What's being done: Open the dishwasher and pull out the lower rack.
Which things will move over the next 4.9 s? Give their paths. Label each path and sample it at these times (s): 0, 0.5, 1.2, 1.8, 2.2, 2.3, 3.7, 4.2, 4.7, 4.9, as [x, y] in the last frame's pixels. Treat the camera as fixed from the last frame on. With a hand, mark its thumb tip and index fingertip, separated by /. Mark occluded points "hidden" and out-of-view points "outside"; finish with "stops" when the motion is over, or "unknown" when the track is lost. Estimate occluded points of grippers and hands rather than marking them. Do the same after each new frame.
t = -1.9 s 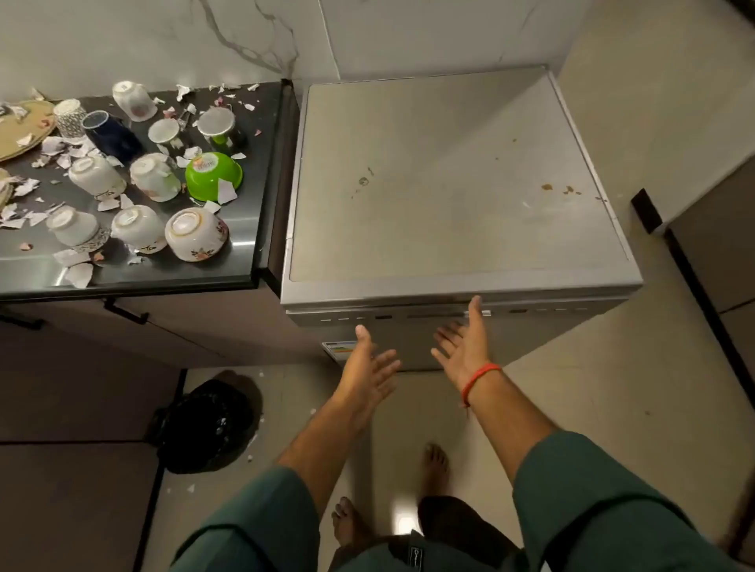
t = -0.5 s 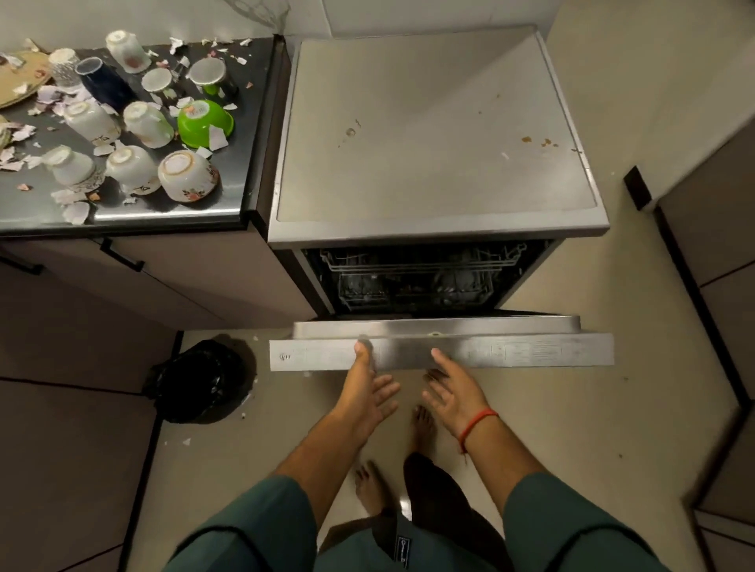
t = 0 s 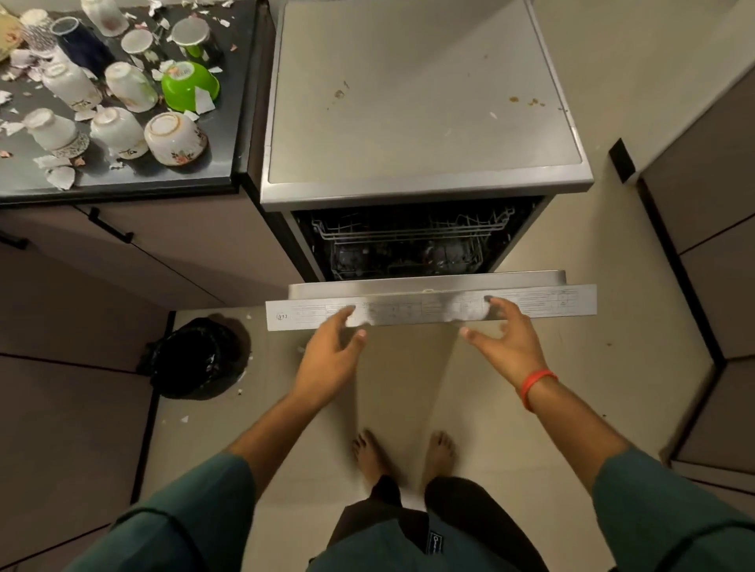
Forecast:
stainless steel dishwasher door: [429, 300] [432, 302] [430, 330] [425, 347] [423, 357] [421, 360] [415, 373] [412, 370] stops
left hand: [364, 329]/[353, 307] [359, 351]/[353, 312] [356, 389]/[350, 341] [371, 429]/[359, 390] [375, 450]/[364, 433] [379, 457]/[365, 440] [399, 492]/[379, 479] [394, 488]/[380, 482] [393, 483]/[380, 474] [389, 480]/[377, 472]
right hand: [462, 330]/[486, 299] [483, 353]/[494, 292] [484, 382]/[489, 332] [479, 427]/[488, 386] [466, 458]/[481, 411] [465, 468]/[480, 418] [444, 497]/[446, 464] [431, 490]/[433, 460] [429, 484]/[431, 458] [428, 483]/[429, 456]

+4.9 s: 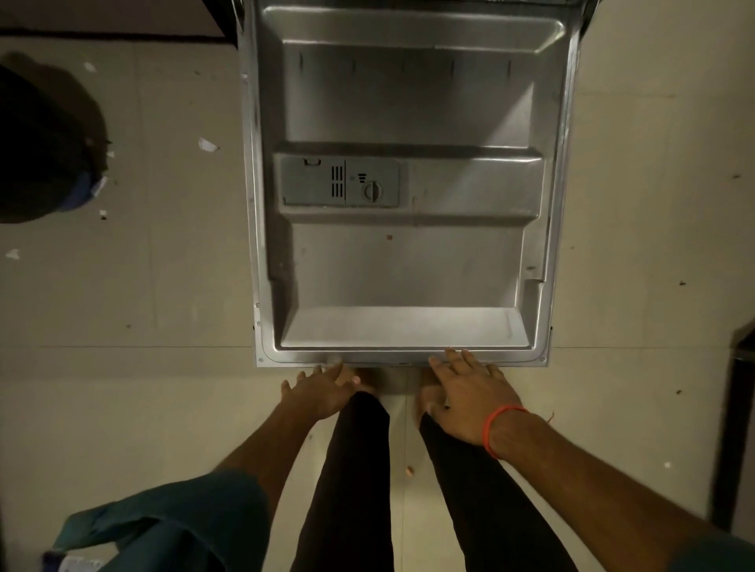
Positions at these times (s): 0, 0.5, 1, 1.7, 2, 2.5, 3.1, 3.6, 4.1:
stainless steel dishwasher door: [408, 189] [418, 202] stops
left hand: [357, 377]/[339, 357] [347, 324]/[332, 296] [337, 177]/[314, 122] outside outside outside [368, 43]/outside outside outside
right hand: [428, 396]/[432, 347] [432, 371]/[443, 322] [489, 203]/[503, 152] unknown

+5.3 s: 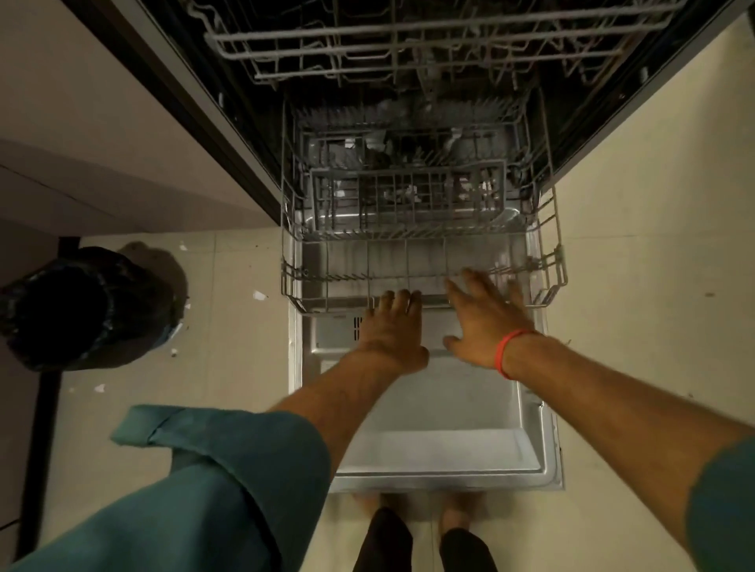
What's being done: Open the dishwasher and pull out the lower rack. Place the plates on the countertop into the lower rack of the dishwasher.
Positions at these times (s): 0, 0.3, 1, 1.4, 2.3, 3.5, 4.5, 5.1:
wire lower dishwasher rack: [415, 206] [420, 238] [423, 316] [424, 314] [396, 305] [396, 305] [396, 305] hidden
left hand: [422, 350]/[415, 287] [422, 397]/[417, 337] [423, 513]/[425, 441] [420, 508]/[423, 440] outside/[305, 509] unknown
right hand: [440, 337]/[446, 270] [435, 402]/[438, 339] [447, 521]/[442, 447] [448, 516]/[441, 451] outside/[429, 474] unknown

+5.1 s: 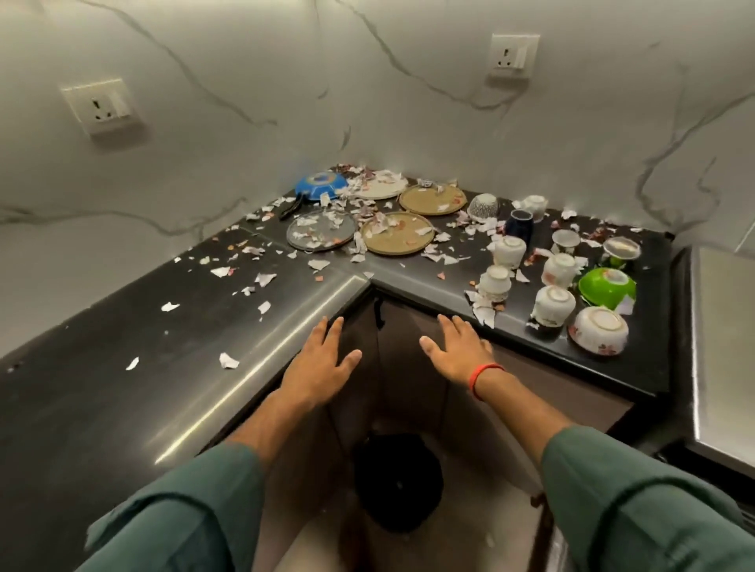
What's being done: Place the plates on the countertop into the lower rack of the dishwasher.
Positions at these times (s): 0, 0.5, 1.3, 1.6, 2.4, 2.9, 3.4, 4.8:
tan speckled plate: [396, 233] [396, 233] [396, 233] [396, 233] [391, 233] [401, 220] [392, 197] [439, 237]
left hand: [357, 349]/[336, 315] [378, 272]/[368, 250] [364, 254]/[348, 239] [369, 252]/[363, 231] [395, 263]/[396, 258] [414, 239]/[417, 222] [388, 247]/[390, 237] [392, 231]/[401, 234]
right hand: [423, 336]/[441, 315] [421, 276]/[437, 264] [406, 239]/[414, 237] [410, 230]/[426, 234] [408, 222]/[418, 238] [412, 219]/[411, 223] [408, 198]/[398, 188] [481, 241]/[473, 238]

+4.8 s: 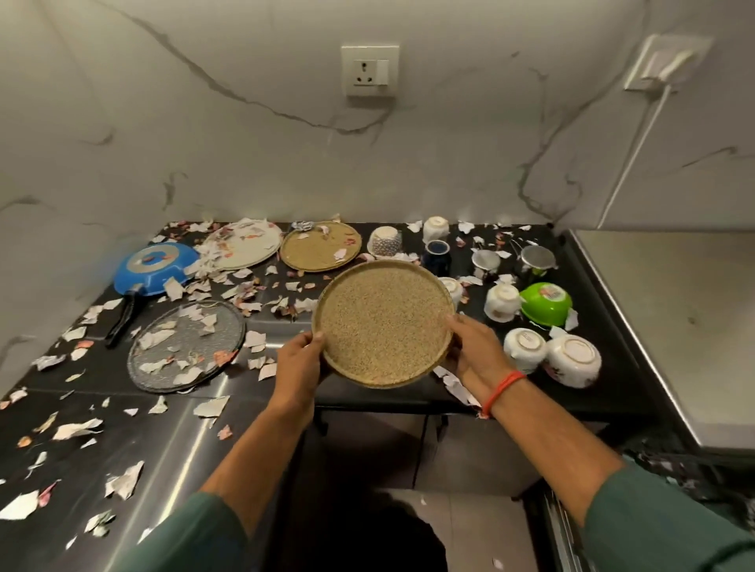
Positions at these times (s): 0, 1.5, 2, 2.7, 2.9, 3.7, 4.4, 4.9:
tan speckled plate: [385, 323] outside outside outside outside outside outside outside
left hand: [320, 338]/[334, 339] outside outside outside outside outside outside outside
right hand: [444, 318]/[433, 317] outside outside outside outside outside outside outside

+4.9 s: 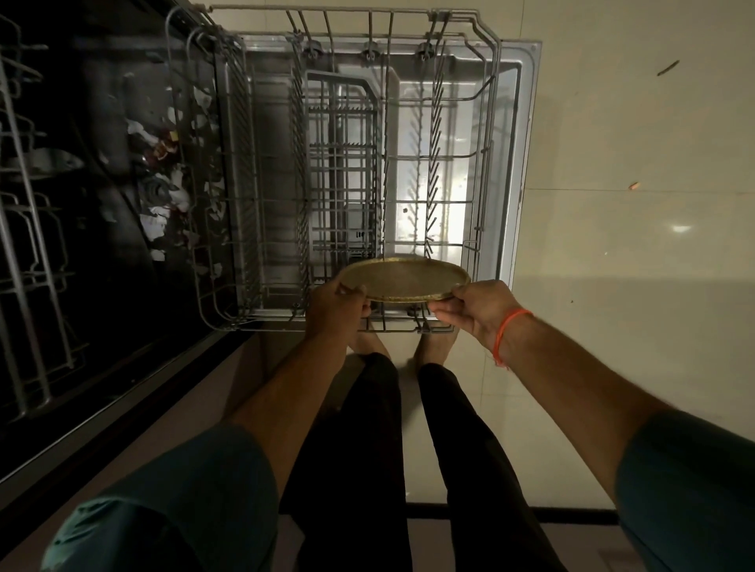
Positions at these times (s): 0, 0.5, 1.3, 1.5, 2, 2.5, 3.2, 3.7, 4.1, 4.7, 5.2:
tan speckled plate: [403, 280] [401, 285] [390, 306] [390, 306] [390, 306] hidden hidden hidden hidden hidden hidden
left hand: [360, 289]/[354, 274] [368, 295]/[354, 280] [348, 342]/[307, 315] [348, 370]/[297, 336] outside unknown
right hand: [451, 291]/[444, 295] [450, 302]/[443, 303] [440, 328]/[473, 311] [439, 354]/[458, 326] [391, 558]/[392, 441] unknown

